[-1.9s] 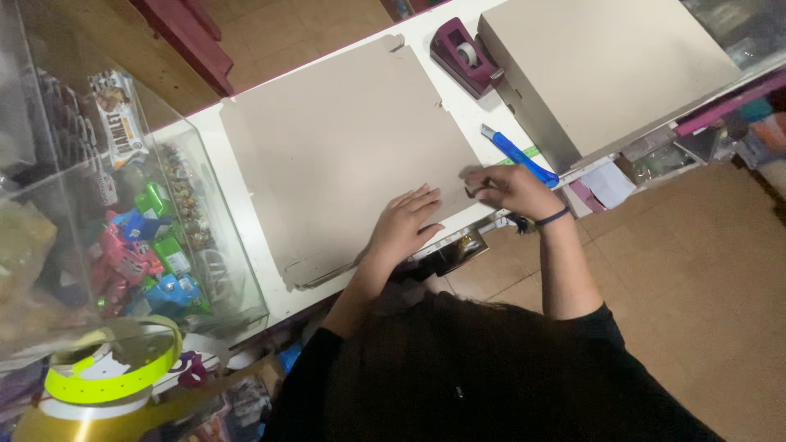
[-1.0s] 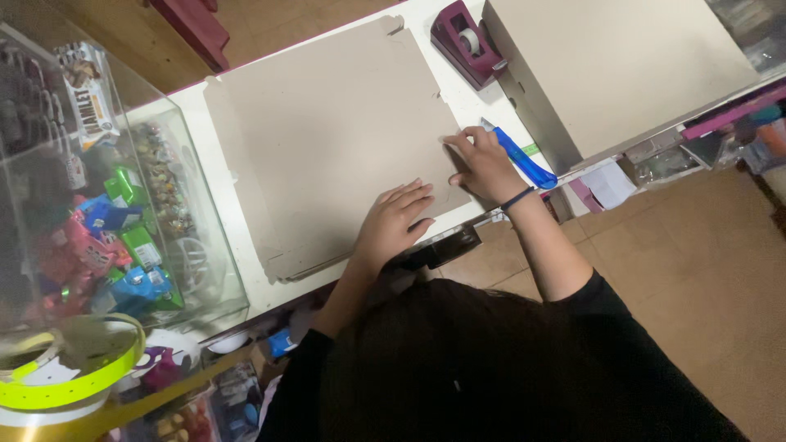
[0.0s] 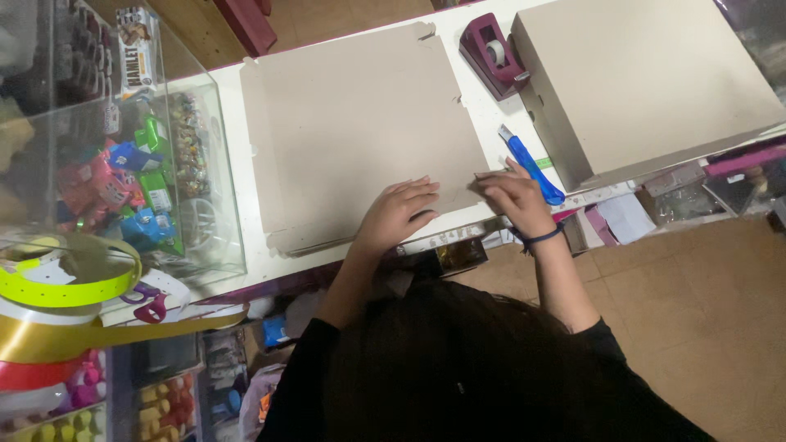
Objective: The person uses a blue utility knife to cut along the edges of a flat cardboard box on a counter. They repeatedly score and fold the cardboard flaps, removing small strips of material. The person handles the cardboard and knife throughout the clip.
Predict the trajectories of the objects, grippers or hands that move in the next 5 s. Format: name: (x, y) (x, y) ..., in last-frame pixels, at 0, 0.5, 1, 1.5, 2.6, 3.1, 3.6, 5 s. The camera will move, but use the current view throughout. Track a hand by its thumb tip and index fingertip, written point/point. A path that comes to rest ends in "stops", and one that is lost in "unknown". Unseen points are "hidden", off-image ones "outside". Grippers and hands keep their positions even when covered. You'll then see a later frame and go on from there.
left hand: (436, 217)/(439, 197) (369, 241)/(368, 214) (322, 231)/(317, 223) (315, 203)/(290, 197) (332, 240)/(307, 216) (384, 233)/(373, 205) (293, 226)/(254, 213) (301, 236)/(297, 225)
right hand: (483, 191)/(478, 184) (452, 218)/(446, 197) (450, 192)/(448, 190) (447, 172)/(447, 162) (424, 220)/(439, 191) (378, 231)/(377, 201) (408, 189)/(420, 171) (406, 199)/(408, 188)

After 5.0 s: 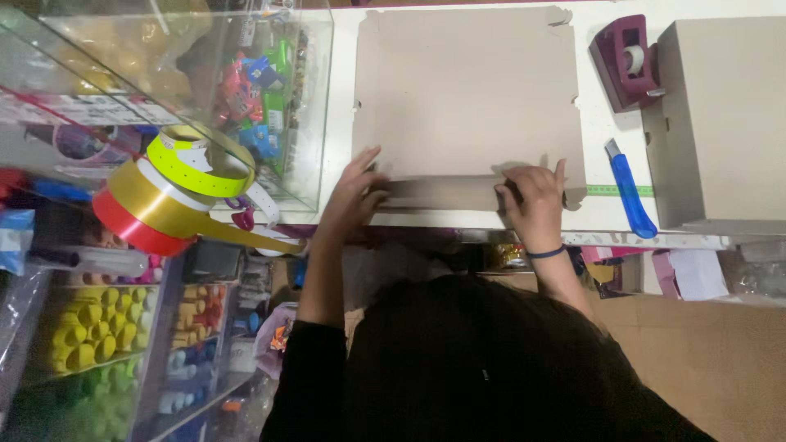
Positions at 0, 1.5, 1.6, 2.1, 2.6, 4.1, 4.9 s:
blue utility knife: (629, 190) (616, 198) (614, 199) (605, 200) (608, 200) (627, 185) (629, 191)
left hand: (386, 193)/(386, 181) (546, 172)/(545, 173) (545, 174)/(545, 171) (535, 177)/(538, 176) (535, 181)/(540, 179) (541, 177)/(544, 172) (540, 192)/(547, 183)
right hand: (498, 186)/(504, 176) (600, 203)/(590, 193) (594, 204)/(586, 194) (585, 205)/(577, 197) (581, 203)/(573, 199) (607, 179)/(611, 170) (581, 203)/(580, 191)

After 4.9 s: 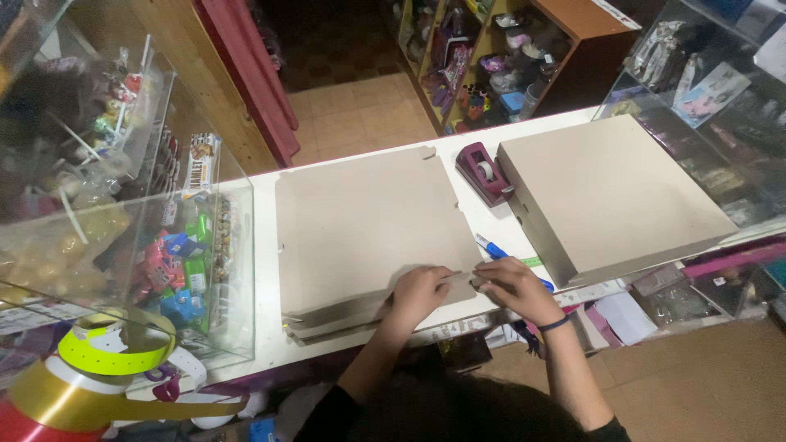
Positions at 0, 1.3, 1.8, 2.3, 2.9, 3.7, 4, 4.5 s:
flat cardboard box blank: (371, 236) (395, 222) (380, 230) stops
left hand: (449, 284)/(452, 276) (339, 303)/(340, 301) (355, 307)/(349, 284) (321, 297)/(322, 290) (407, 317)/(381, 279) (385, 330)/(348, 282) (361, 328)/(324, 288) (386, 309)/(346, 278)
right hand: (480, 287)/(476, 276) (476, 272)/(464, 260) (419, 280)/(422, 279) (417, 266)/(419, 271) (391, 290)/(382, 272) (416, 307)/(437, 256) (414, 295)/(446, 253) (393, 338)/(404, 276)

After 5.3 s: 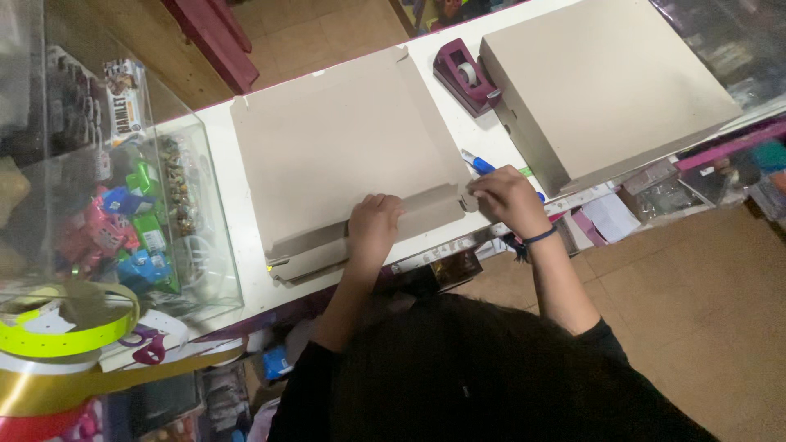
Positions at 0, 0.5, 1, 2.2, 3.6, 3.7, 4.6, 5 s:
blue utility knife: (499, 177) (499, 177) (499, 177) (499, 177) (495, 175) (502, 176) (483, 214) (476, 207)
left hand: (404, 208)/(399, 205) (397, 205)/(393, 198) (397, 206)/(394, 197) (397, 207)/(393, 198) (396, 207)/(392, 197) (396, 207)/(393, 198) (420, 193)/(422, 189) (418, 193)/(418, 193)
right hand: (473, 193)/(470, 190) (466, 214)/(462, 189) (457, 187)/(455, 166) (465, 192)/(458, 177) (485, 187)/(488, 161) (487, 181)/(490, 164) (466, 222)/(448, 208) (458, 220)/(441, 212)

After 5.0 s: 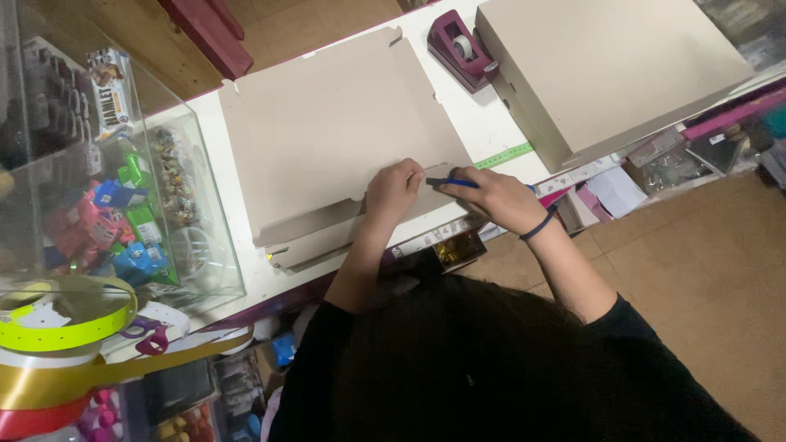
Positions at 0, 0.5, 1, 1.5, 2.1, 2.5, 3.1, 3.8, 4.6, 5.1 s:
flat cardboard box blank: (339, 138) (339, 140) (339, 140) (340, 139) (342, 138) (343, 139) (340, 138) (341, 139) (340, 150) (340, 153)
blue utility knife: (479, 185) (480, 183) (480, 181) (483, 178) (487, 179) (491, 183) (491, 195) (494, 197) (504, 149) (507, 151)
left hand: (419, 174)/(420, 174) (421, 176)/(421, 177) (422, 178)/(423, 177) (423, 176)/(423, 177) (431, 174)/(426, 177) (428, 175)/(424, 177) (426, 175)/(422, 177) (427, 177)/(422, 178) (431, 199)/(440, 194) (440, 212)/(441, 195)
right hand: (461, 199)/(444, 192) (463, 198)/(445, 192) (460, 197)/(444, 189) (465, 196)/(446, 187) (462, 197)/(447, 187) (470, 200)/(455, 189) (475, 199)/(454, 182) (475, 201)/(455, 187) (485, 147)/(481, 133) (463, 205)/(458, 202)

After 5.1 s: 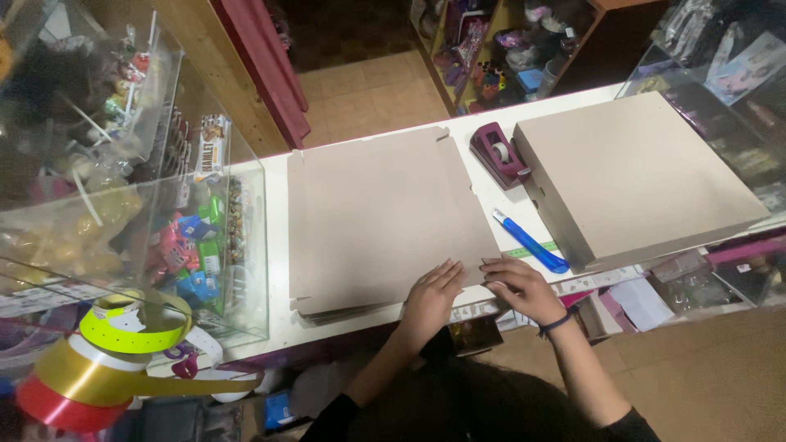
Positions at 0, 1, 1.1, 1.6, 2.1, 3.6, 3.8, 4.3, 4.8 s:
flat cardboard box blank: (383, 221) (384, 211) (383, 218) (382, 235) (410, 209) (397, 214) (398, 215) (399, 216) (395, 222)
left hand: (464, 288)/(467, 272) (454, 284)/(461, 286) (454, 306)/(452, 305) (427, 315)/(432, 316) (347, 283)/(349, 277) (386, 315)/(365, 278) (381, 314)/(358, 277) (468, 272)/(464, 250) (476, 260)/(482, 249)
right hand: (487, 285)/(483, 281) (504, 250)/(486, 233) (503, 247)/(485, 231) (482, 222)/(465, 210) (467, 252)/(472, 251) (429, 302)/(446, 257) (435, 296)/(457, 257) (507, 267)/(501, 260) (501, 254)/(517, 227)

